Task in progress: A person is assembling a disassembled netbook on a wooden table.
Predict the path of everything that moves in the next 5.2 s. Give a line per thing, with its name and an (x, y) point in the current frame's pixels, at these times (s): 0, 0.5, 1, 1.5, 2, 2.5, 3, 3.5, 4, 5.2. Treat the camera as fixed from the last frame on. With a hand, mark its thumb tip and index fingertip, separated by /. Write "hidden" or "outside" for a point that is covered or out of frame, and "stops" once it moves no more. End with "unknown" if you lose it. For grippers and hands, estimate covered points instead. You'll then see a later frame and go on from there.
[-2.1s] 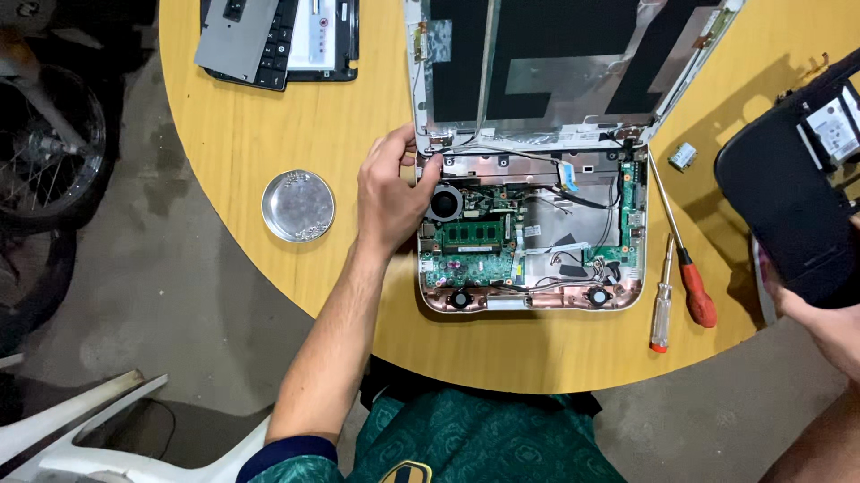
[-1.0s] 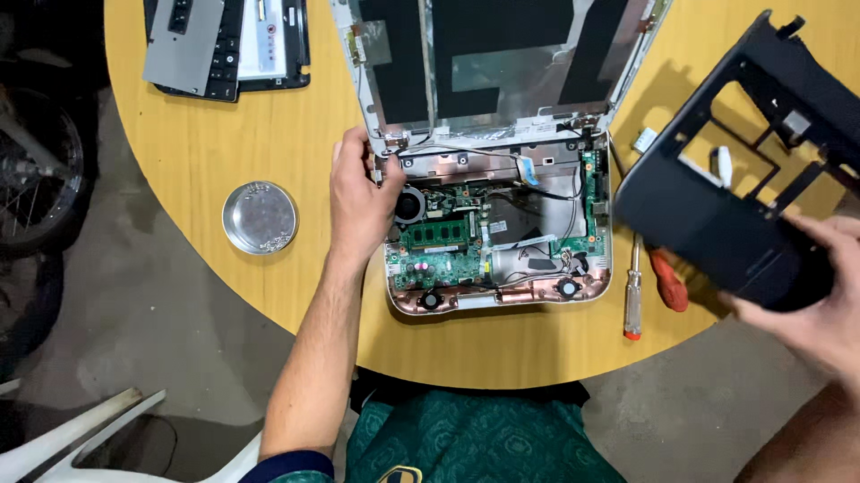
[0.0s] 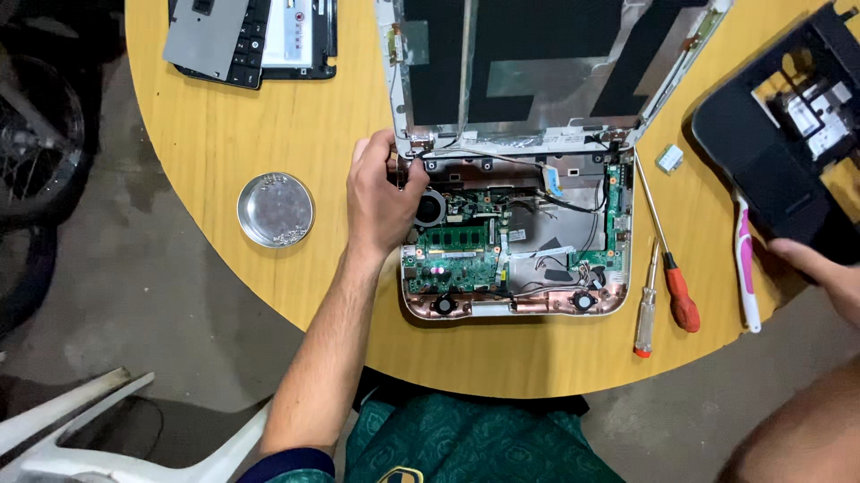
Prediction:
display cable with blue tab: (503, 154) (490, 155) (475, 153) (399, 120) (414, 112) (394, 122) (388, 135) (396, 128) stops
left hand: (414, 163)/(408, 145) (418, 161)/(404, 141) (413, 163)/(404, 138) (422, 154)/(406, 111) (404, 105)/(410, 117) (371, 116)/(365, 102) (366, 122)/(365, 123) (398, 131)/(390, 141) (401, 112)/(395, 144) (398, 113)/(398, 156)
right hand: (775, 240)/(771, 230) (513, 162)/(525, 154) (510, 157)/(515, 149) (398, 106)/(389, 89) (528, 116)/(527, 97) (475, 196)/(466, 184) (448, 180)/(432, 157) (662, 138)/(669, 120) (442, 257)/(443, 212) (395, 248)/(410, 178)

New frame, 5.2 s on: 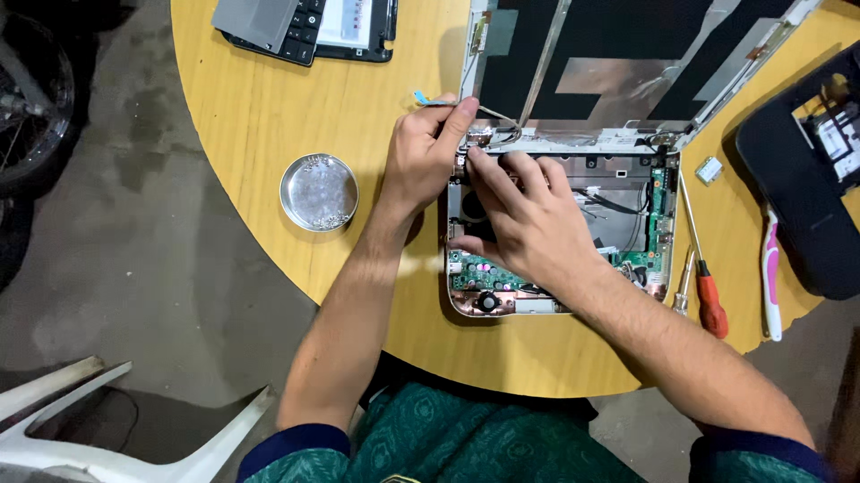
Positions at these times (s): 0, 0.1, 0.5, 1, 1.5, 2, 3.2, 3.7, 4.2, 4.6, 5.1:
open white netbook: (564, 185) (564, 185) (564, 185) (564, 185) (564, 185) (564, 185) (572, 174) stops
left hand: (479, 97)/(467, 142) (477, 98)/(465, 143) (465, 97)/(479, 122) (465, 96)/(459, 137) (466, 95)/(462, 134) (469, 96)/(474, 130) (467, 94)/(451, 143) (473, 93)/(449, 142) (467, 96)/(444, 146) stops
right hand: (451, 236)/(473, 167) (452, 238)/(474, 167) (509, 179)/(487, 167) (502, 192)/(483, 178) (472, 203)/(468, 173) (455, 235)/(458, 171) (564, 253)/(594, 191) (568, 241)/(585, 191) (667, 236)/(683, 210) (602, 261)/(608, 242) (572, 231)/(580, 226)

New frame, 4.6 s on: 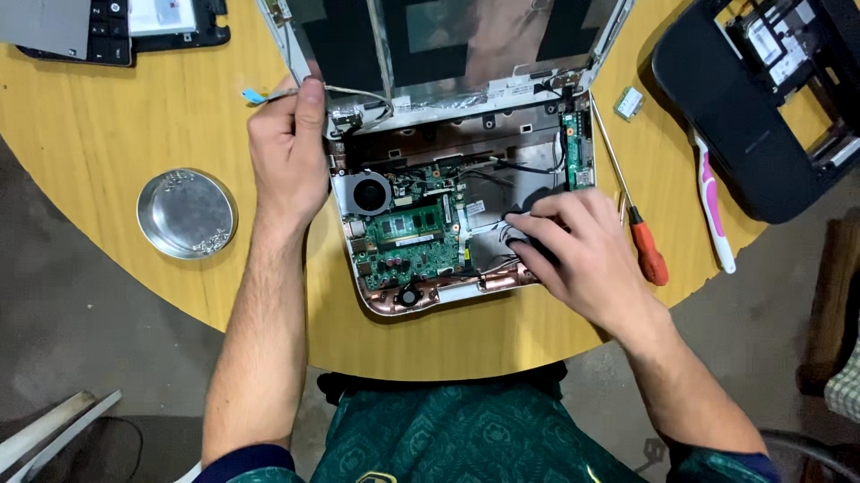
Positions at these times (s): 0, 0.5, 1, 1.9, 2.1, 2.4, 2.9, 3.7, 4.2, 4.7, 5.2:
black palmrest cover: (758, 94) (758, 94) (758, 94) (756, 88) (751, 89) (764, 89) (760, 175) (455, 250) (452, 243) (453, 244) (460, 240)
display cable with blue tab: (314, 87) (317, 87) (315, 88) (314, 75) (313, 76) (315, 75) (313, 80) (324, 92) (320, 97) (437, 136) (437, 136)
left hand: (310, 82)/(309, 142) (314, 83)/(305, 143) (311, 86)/(307, 144) (311, 73)/(302, 134) (310, 75)/(308, 130) (315, 72)/(313, 128) (309, 78)/(309, 130) (307, 103)/(314, 150) (304, 111)/(311, 157) (321, 182)/(311, 158) (338, 190)/(330, 160)
right hand: (514, 245)/(516, 223) (480, 216)/(487, 208) (474, 215)/(480, 209) (722, 168)/(792, 110) (718, 163)/(792, 103) (751, 166)/(819, 115) (718, 316)/(788, 249) (474, 330)/(483, 299) (474, 320)/(469, 283) stops

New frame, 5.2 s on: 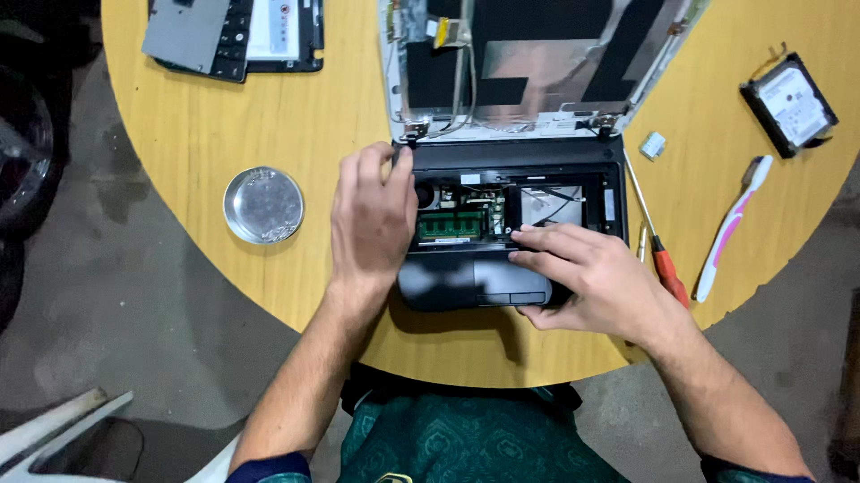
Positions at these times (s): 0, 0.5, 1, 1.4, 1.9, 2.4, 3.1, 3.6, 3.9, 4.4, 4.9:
left hand: (407, 175)/(404, 149) (469, 183)/(475, 149) (464, 179)/(473, 150) (460, 182)/(474, 149) (458, 174)/(473, 146) (472, 178)/(494, 146) (473, 176)/(497, 141) (479, 172)/(496, 140) (435, 192)/(424, 154) (390, 190)/(383, 151) (394, 204)/(385, 165)
right hand: (521, 302)/(513, 265) (525, 309)/(515, 265) (522, 304)/(513, 260) (621, 152)/(641, 118) (601, 130)/(626, 138) (603, 138)/(610, 131) (603, 135)/(611, 131) (599, 136)/(600, 121) (598, 136)/(600, 124) (601, 137)/(597, 117) (600, 135)/(595, 117)

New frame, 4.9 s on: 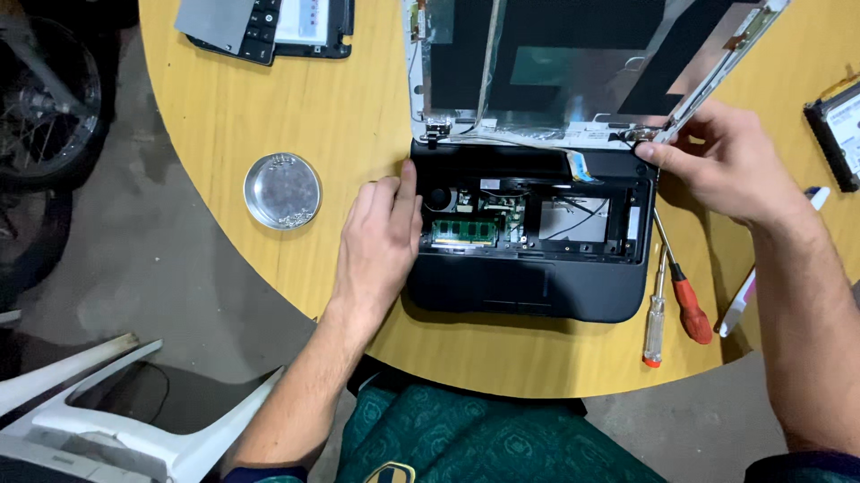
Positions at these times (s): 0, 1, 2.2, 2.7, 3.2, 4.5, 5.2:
open white netbook: (535, 158) (531, 161) (520, 150) (522, 137) (518, 144) (527, 152) (526, 156)
black palmrest cover: (529, 233) (524, 239) (518, 228) (522, 220) (518, 219) (522, 229) (522, 231)
left hand: (414, 203)/(409, 164) (408, 159)/(440, 180) (369, 185)/(411, 175) (379, 163)/(398, 202) (395, 158)/(390, 192) (375, 95)/(382, 152) (402, 193)/(401, 164)
right hand: (643, 150)/(641, 129) (637, 157)/(650, 151) (657, 133)/(693, 154) (649, 118)/(662, 81) (632, 126)/(640, 103) (640, 145)/(659, 134) (632, 146)/(655, 146)

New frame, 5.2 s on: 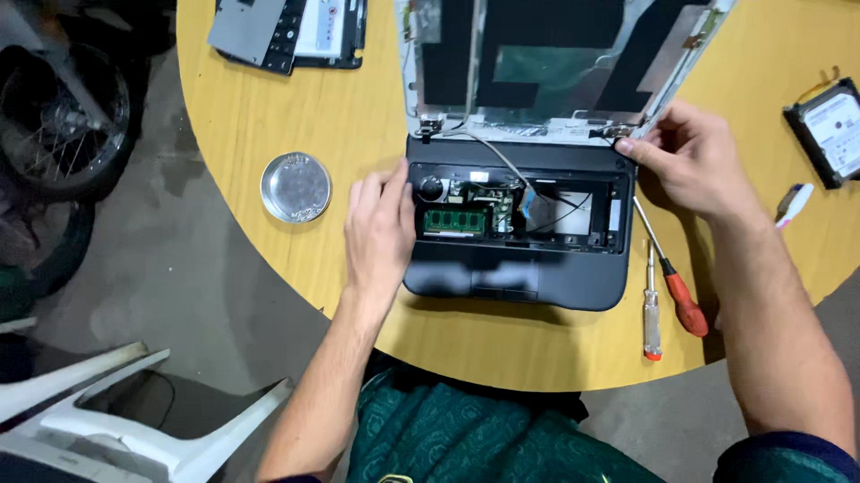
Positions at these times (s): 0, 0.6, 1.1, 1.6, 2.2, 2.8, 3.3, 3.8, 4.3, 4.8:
open white netbook: (521, 153) (519, 152) (518, 153) (518, 153) (518, 153) (518, 153) (518, 153) (518, 153) (518, 153) (509, 138)
black palmrest cover: (519, 223) (515, 222) (509, 218) (508, 219) (509, 218) (510, 215) (512, 215) (515, 215) (507, 215) (494, 229)
left hand: (406, 186)/(405, 158) (401, 188)/(398, 146) (439, 177)/(408, 135) (435, 171)/(410, 129) (445, 175)/(408, 128) (456, 185)/(409, 135) (475, 206)/(426, 154) (494, 216)/(430, 156) (435, 178)/(400, 138) (369, 175)/(379, 118)
right hand: (621, 144)/(642, 143) (632, 147)/(668, 120) (561, 211)/(634, 152) (558, 205)/(626, 154) (552, 207)/(626, 153) (545, 210)/(624, 156) (532, 219)/(616, 164) (533, 219)/(618, 164) (586, 201)/(623, 163) (603, 184)/(631, 147)

